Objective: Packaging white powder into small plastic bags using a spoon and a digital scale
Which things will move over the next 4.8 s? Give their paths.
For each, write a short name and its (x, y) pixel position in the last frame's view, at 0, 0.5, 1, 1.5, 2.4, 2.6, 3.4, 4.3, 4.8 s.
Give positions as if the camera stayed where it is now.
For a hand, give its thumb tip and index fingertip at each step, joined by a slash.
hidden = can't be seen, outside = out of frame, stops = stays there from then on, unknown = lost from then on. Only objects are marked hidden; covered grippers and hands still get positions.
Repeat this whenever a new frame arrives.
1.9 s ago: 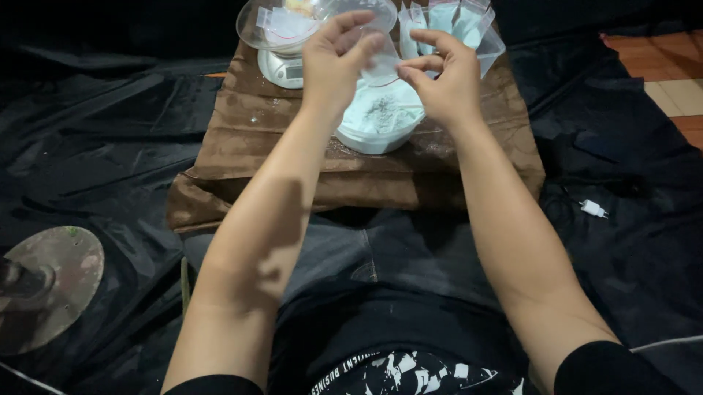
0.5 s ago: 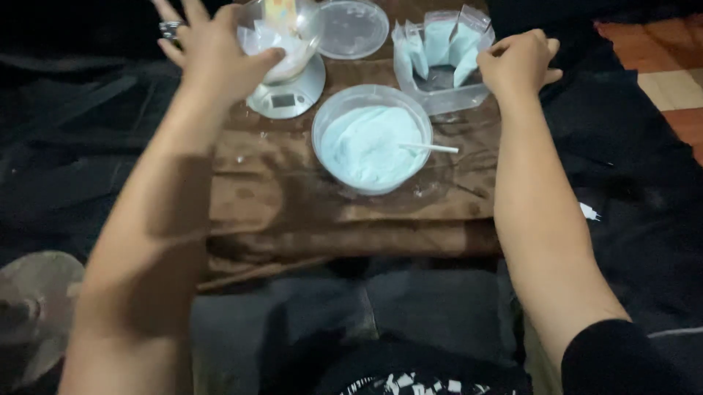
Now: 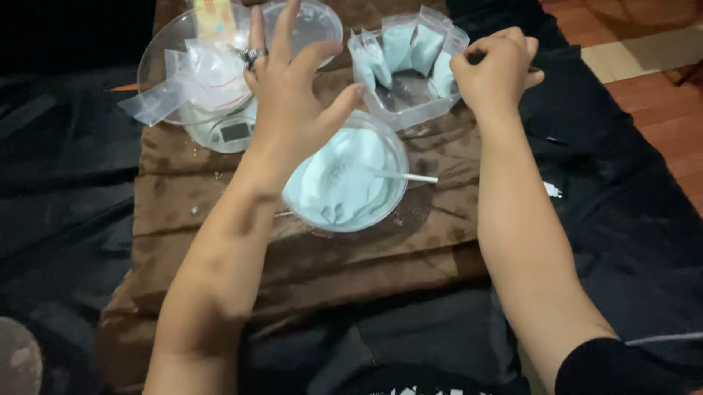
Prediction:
small zip bag of powder: (447, 68) (427, 140) (383, 157) (378, 152) (375, 159) (372, 163) (372, 170) (374, 163) (262, 75)
left hand: (359, 90)/(344, 59) (395, 155)/(427, 143) (389, 180)/(371, 133) (375, 162)/(373, 144) (362, 154)/(368, 139) (354, 149)/(362, 142) (344, 154)/(351, 156) (367, 162)/(364, 117) (241, 66)/(257, 63)
right hand: (460, 58)/(463, 62) (442, 118)/(445, 122) (412, 149)/(406, 133) (389, 161)/(396, 132) (386, 157)/(401, 123) (389, 159)/(402, 129) (383, 166)/(396, 148) (385, 163)/(392, 156) (467, 58)/(488, 40)

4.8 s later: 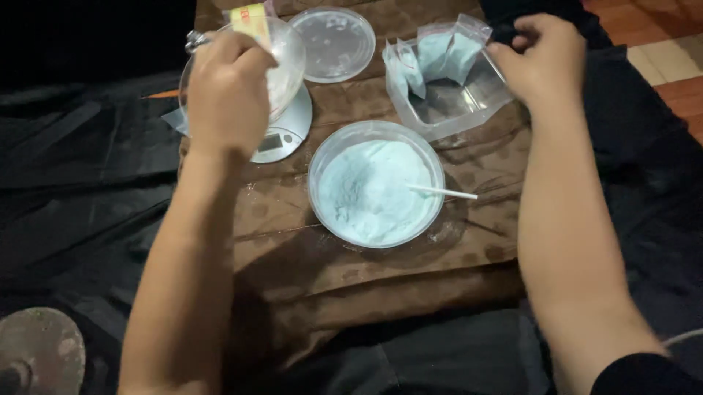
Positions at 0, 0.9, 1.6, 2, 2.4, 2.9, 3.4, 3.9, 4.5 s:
small zip bag of powder: (465, 50) hidden (376, 151) (382, 147) (386, 153) (384, 138) (390, 138) (313, 102) (252, 88)
left hand: (254, 71)/(270, 67) (400, 138)/(427, 133) (385, 152)/(369, 101) (391, 145)/(383, 113) (386, 147)/(377, 113) (398, 168)/(349, 80) (391, 171)/(367, 95) (350, 137)/(300, 46) (269, 111)/(215, 42)

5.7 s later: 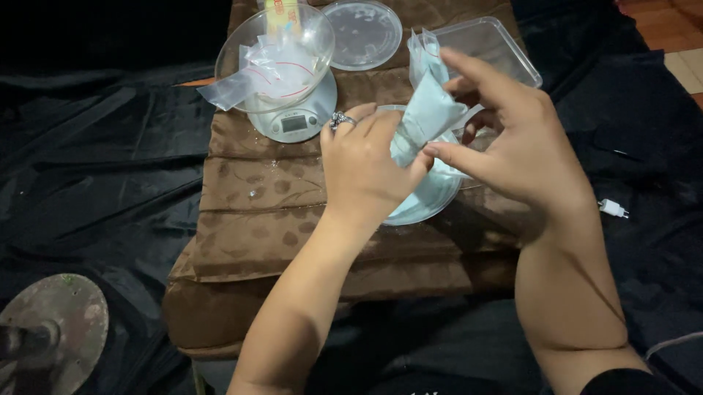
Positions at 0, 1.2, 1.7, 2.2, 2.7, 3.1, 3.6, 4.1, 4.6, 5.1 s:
small zip bag of powder: (428, 115) (379, 127) (382, 130) (374, 120) (379, 128) (391, 120) (380, 125) (384, 119) (256, 52) hidden
small zip bag of powder: (435, 60) (435, 60) (435, 60) (435, 60) (435, 60) (435, 60) (435, 60) (435, 60) (435, 60) (461, 29)
left hand: (428, 148)/(401, 120) (407, 145)/(398, 108) (419, 152)/(401, 119) (429, 144)/(396, 111) (421, 141)/(400, 118) (411, 144)/(394, 114) (422, 132)/(415, 100) (402, 118)/(399, 75) (277, 61)/(232, 14) (359, 101)/(342, 47)
right hand: (430, 150)/(441, 56) (425, 127)/(419, 116) (436, 108)/(429, 102) (437, 114)/(443, 82) (441, 106)/(439, 102) (469, 91)/(490, 53) (442, 124)/(450, 83) (443, 116)/(453, 73) (441, 83)/(454, 47) (470, 51)/(458, 43)

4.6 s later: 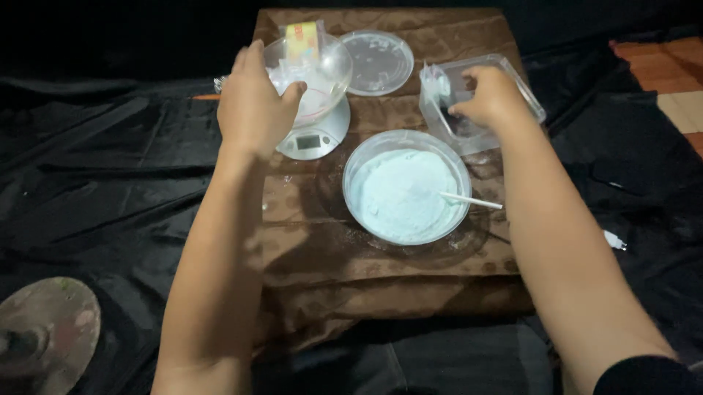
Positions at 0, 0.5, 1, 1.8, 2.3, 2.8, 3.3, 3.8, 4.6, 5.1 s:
small zip bag of powder: (443, 86) (471, 70) (451, 158) (430, 156) (423, 161) (432, 153) (392, 126) (299, 87) hidden hidden
small zip bag of powder: (428, 90) (428, 90) (428, 90) (428, 90) (428, 90) (428, 90) (428, 90) (429, 96) (459, 165) (434, 159)
left hand: (299, 86)/(261, 42) (376, 128)/(365, 79) (431, 183)/(428, 137) (445, 174)/(418, 132) (445, 162)/(420, 127) (444, 170)/(426, 128) (415, 145)/(387, 100) (328, 98)/(274, 55) (441, 135)/(472, 113) (432, 175)/(416, 149)
right hand: (449, 114)/(462, 81) (479, 87)/(468, 79) (454, 151)/(447, 113) (434, 187)/(451, 125) (448, 165)/(444, 140) (475, 140)/(464, 132) (506, 108)/(501, 83) (434, 118)/(429, 98) (476, 162)/(459, 155) (448, 172)/(453, 123)

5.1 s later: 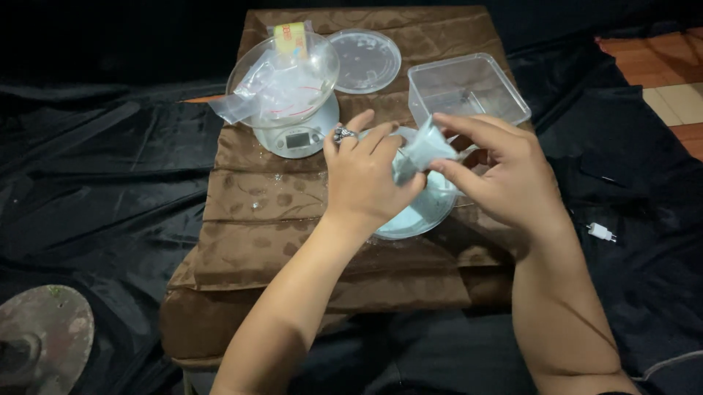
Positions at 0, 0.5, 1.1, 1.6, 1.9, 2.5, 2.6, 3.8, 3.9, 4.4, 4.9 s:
small zip bag of powder: (421, 153) (420, 148) (412, 156) (417, 145) (419, 142) (416, 141) (416, 143) (442, 146) (428, 153) (316, 147) (301, 144)
left hand: (420, 168)/(403, 143) (427, 161)/(410, 137) (428, 155)/(409, 130) (425, 164)/(408, 130) (415, 163)/(408, 128) (424, 161)/(406, 120) (425, 160)/(407, 121) (438, 180)/(414, 123) (441, 179)/(419, 118) (335, 151)/(287, 98) (315, 155)/(277, 116)
right hand: (434, 164)/(437, 116) (433, 157)/(431, 127) (433, 142)/(428, 135) (437, 133)/(438, 127) (444, 128)/(442, 123) (435, 136)/(438, 119) (443, 137)/(438, 127) (468, 138)/(473, 137) (457, 148)/(461, 142) (459, 205)/(463, 179) (457, 178)/(451, 171)

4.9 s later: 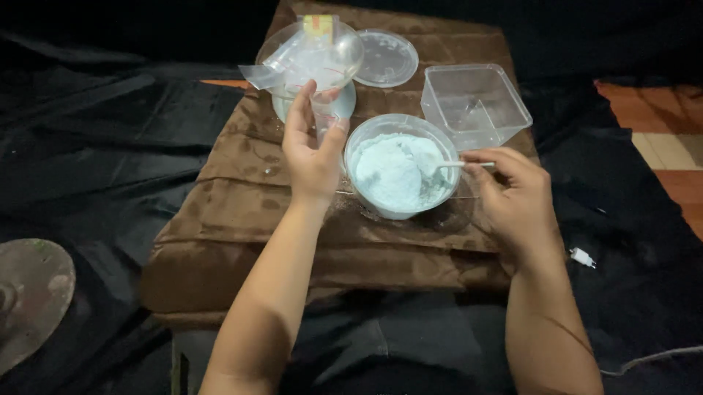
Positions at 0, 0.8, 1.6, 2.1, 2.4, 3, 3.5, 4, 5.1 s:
small zip bag of powder: (327, 114) (316, 170) (317, 168) (314, 164) (311, 161) (317, 162) (323, 173) (323, 169) (323, 166)
white plastic spoon: (457, 165) (466, 159) (465, 167) (457, 161) (455, 161) (446, 177) (460, 179) (447, 185) (460, 179)
left hand: (340, 124)/(311, 84) (338, 178)/(305, 139) (339, 174)/(307, 136) (333, 175)/(303, 135) (333, 173)/(302, 134) (336, 171)/(315, 142) (345, 176)/(318, 142) (344, 173)/(315, 146) (350, 176)/(318, 144)
right hand: (467, 162)/(462, 155) (485, 144)/(479, 142) (483, 145)/(476, 145) (479, 147)/(471, 145) (482, 151)/(473, 148) (467, 162)/(460, 158) (481, 159)/(472, 159) (465, 166)/(459, 161) (475, 158)/(468, 156)

